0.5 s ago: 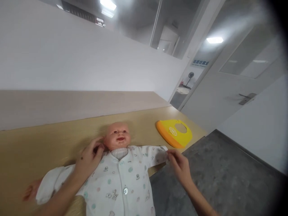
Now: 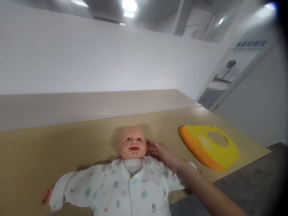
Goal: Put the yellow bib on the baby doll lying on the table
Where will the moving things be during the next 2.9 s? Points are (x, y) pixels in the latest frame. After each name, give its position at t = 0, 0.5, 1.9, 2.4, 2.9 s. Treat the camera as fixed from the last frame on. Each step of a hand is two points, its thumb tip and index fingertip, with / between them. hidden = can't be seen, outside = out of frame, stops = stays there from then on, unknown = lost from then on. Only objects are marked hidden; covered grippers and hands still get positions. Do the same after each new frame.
baby doll in white patterned pajamas: (132, 192) (132, 200) (120, 129) (124, 129) (120, 129)
right hand: (153, 139)/(145, 144) (141, 132)/(126, 141) (132, 97)/(120, 103) (129, 102)/(120, 107) (129, 102)/(122, 107)

